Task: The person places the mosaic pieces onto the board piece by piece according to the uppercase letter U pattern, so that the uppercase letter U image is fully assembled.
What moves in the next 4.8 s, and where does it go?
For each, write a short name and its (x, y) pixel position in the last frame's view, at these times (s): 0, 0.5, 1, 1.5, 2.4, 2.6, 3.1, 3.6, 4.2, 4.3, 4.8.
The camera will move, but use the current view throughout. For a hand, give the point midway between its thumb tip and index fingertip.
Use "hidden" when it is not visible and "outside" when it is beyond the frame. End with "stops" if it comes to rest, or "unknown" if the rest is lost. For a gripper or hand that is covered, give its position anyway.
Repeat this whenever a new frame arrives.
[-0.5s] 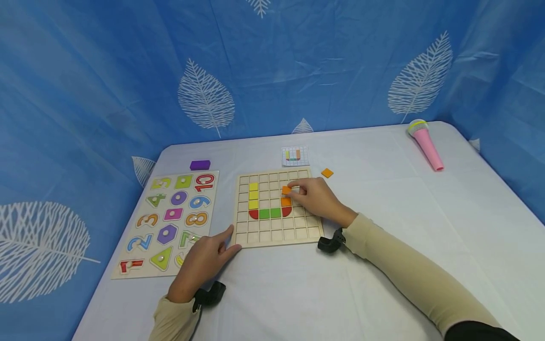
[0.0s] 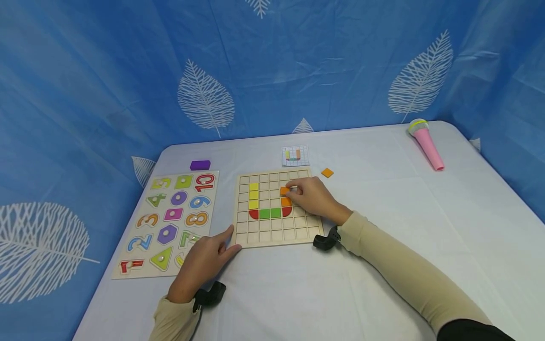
right hand: (287, 191) (287, 192) (287, 190) (295, 187) (328, 176) (331, 175) stops

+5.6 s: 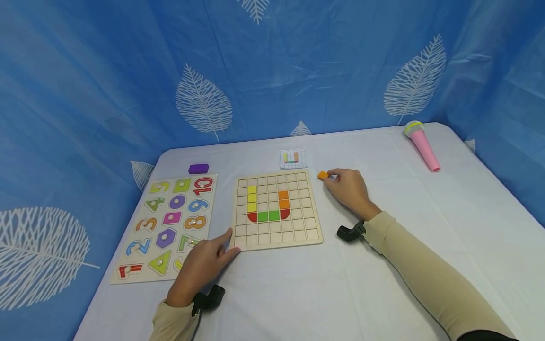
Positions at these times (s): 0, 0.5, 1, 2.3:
orange square mosaic tile: (323, 175) (311, 178) (296, 186) hidden
right hand: (329, 176) (316, 179) (300, 186) unknown

